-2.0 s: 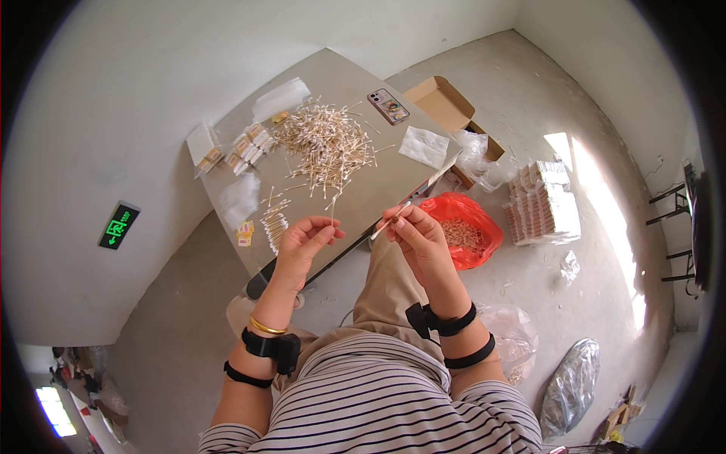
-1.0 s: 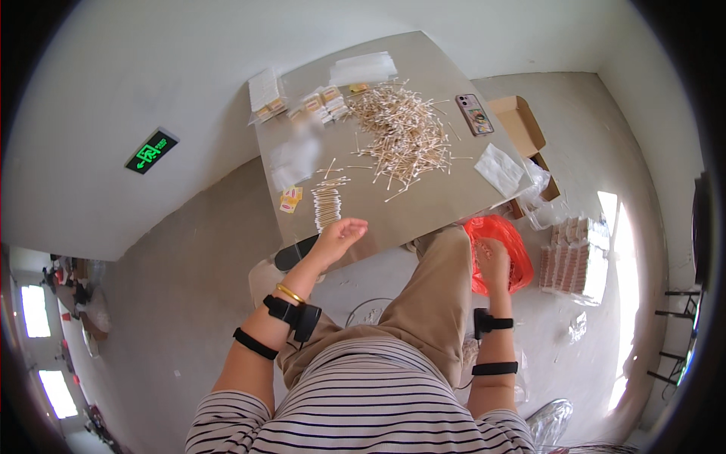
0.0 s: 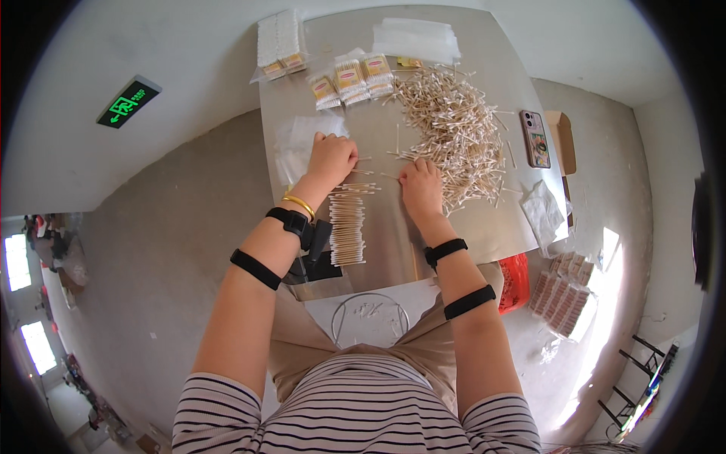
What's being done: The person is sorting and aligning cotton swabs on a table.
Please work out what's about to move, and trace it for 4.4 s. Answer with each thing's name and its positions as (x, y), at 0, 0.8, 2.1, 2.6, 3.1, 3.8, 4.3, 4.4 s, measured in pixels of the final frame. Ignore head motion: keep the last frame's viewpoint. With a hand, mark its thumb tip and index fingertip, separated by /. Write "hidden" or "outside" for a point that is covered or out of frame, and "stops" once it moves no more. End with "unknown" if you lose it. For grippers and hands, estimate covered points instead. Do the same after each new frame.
row of aligned cotton swabs: (347, 229) (344, 225) (353, 207) (354, 206) (357, 218) (358, 223) stops
left hand: (353, 160)/(351, 161) (330, 205)/(325, 186) (375, 252)/(360, 212) (381, 242)/(364, 202) (382, 215)/(361, 176) unknown
right hand: (401, 180)/(403, 177) (368, 180)/(364, 170) (400, 229)/(408, 201) (400, 241)/(405, 214) (399, 236)/(404, 211) (392, 155)/(393, 151) (398, 172)/(396, 156) (404, 173)/(403, 158)

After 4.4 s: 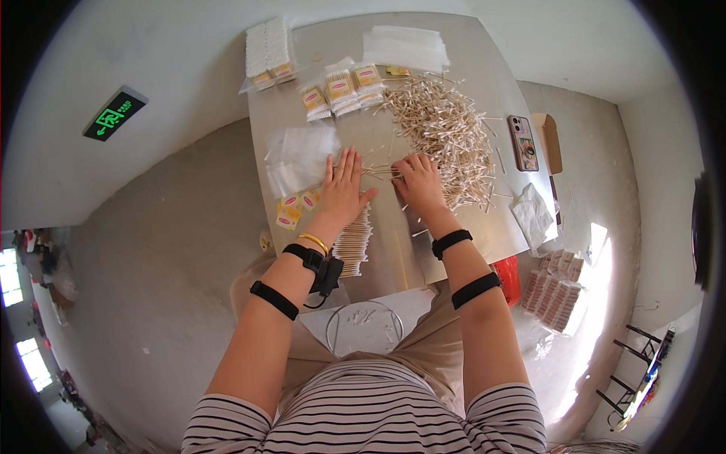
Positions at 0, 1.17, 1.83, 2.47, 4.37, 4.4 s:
left hand: (376, 190)/(357, 154) (361, 186)/(355, 159) (380, 206)/(376, 203) (366, 188)/(350, 158) (421, 250)/(416, 239) (414, 238)/(410, 223)
right hand: (395, 181)/(394, 167) (521, 286)/(524, 286) (457, 256)/(458, 251) (523, 291)/(532, 284) (467, 260)/(462, 257) (486, 265)/(482, 262)

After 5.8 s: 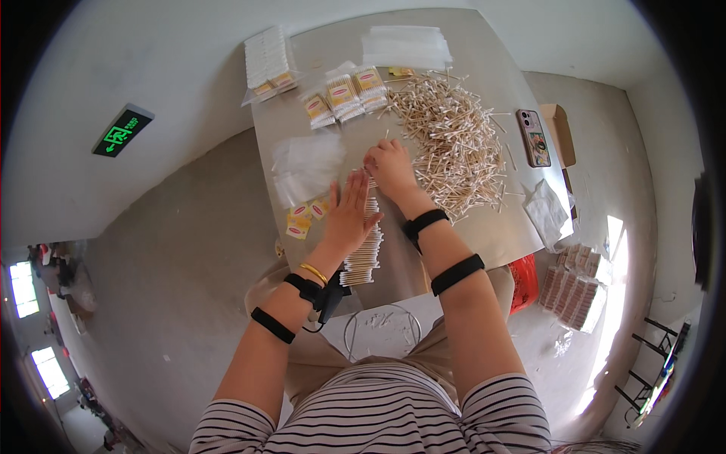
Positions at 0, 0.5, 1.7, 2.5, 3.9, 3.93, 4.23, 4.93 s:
left hand: (382, 214)/(367, 177) (380, 191)/(367, 158) (381, 200)/(366, 164) (361, 211)/(338, 179) (382, 220)/(368, 185) (385, 216)/(372, 181) unknown
right hand: (372, 167)/(371, 164) (401, 170)/(400, 165) (398, 169)/(394, 166) (376, 203)/(385, 172) (392, 227)/(400, 200) (393, 232)/(401, 205) (391, 242)/(400, 212) (433, 218)/(426, 202)

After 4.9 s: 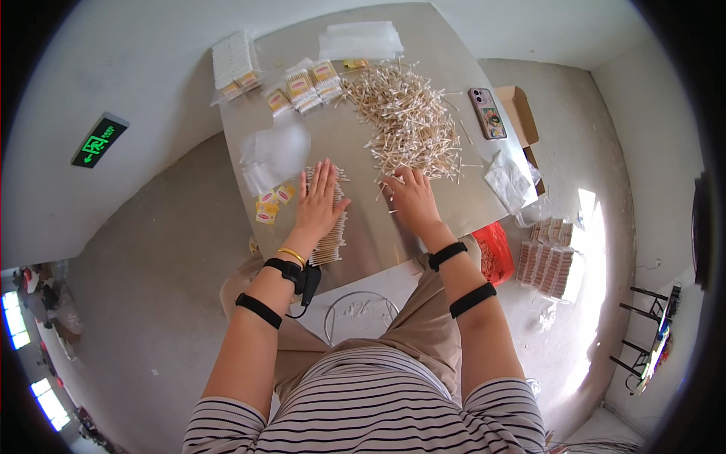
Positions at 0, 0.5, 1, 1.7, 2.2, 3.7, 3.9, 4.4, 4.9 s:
left hand: (349, 200)/(333, 167) (347, 196)/(331, 164) (351, 183)/(337, 150) (347, 176)/(336, 154) (351, 172)/(341, 144) (344, 171)/(336, 142) stops
right hand: (395, 195)/(386, 180) (375, 161)/(374, 157) (354, 158)/(351, 146) (373, 148)/(376, 142) (366, 144)/(366, 136) (366, 154)/(368, 147) (371, 153)/(373, 151) (351, 150)/(353, 147) (365, 157)/(368, 152)

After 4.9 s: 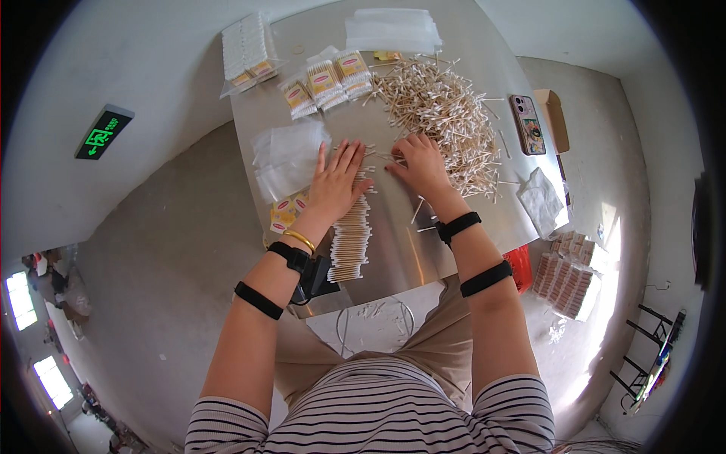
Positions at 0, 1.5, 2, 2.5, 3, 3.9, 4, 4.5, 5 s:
row of aligned cotton swabs: (351, 230) (350, 229) (350, 229) (350, 228) (350, 225) (351, 226) (351, 226) (353, 216) (353, 216)
left hand: (371, 180)/(362, 146) (372, 172)/(360, 137) (366, 180)/(361, 146) (367, 173)/(355, 134) (372, 173)/(362, 138) (373, 166)/(361, 131) (372, 164)/(357, 128) (320, 279)/(312, 258) (342, 297)/(329, 277)
right hand: (394, 162)/(398, 157) (395, 146)/(397, 144) (396, 142)/(397, 138) (364, 140)/(361, 136) (392, 151)/(393, 148) (390, 136)/(389, 135) (403, 156)/(404, 156) (401, 265)/(397, 261) (395, 287)/(394, 280)

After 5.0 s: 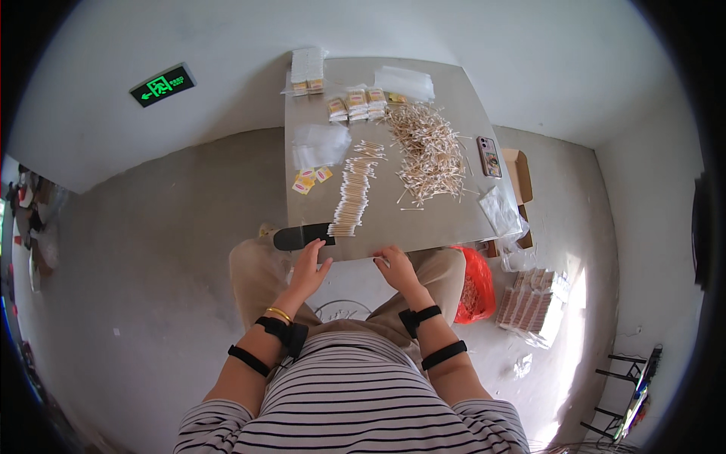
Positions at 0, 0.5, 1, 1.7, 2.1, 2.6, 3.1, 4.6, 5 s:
left hand: (330, 261)/(323, 242) (337, 255)/(325, 227) unknown
right hand: (376, 260)/(375, 256) (364, 279)/(366, 269) (371, 284)/(373, 275) (363, 268)/(365, 258) (344, 244)/(362, 212) (352, 248)/(371, 217) (351, 262)/(353, 244) (363, 247)/(355, 235) (370, 248)/(360, 237)

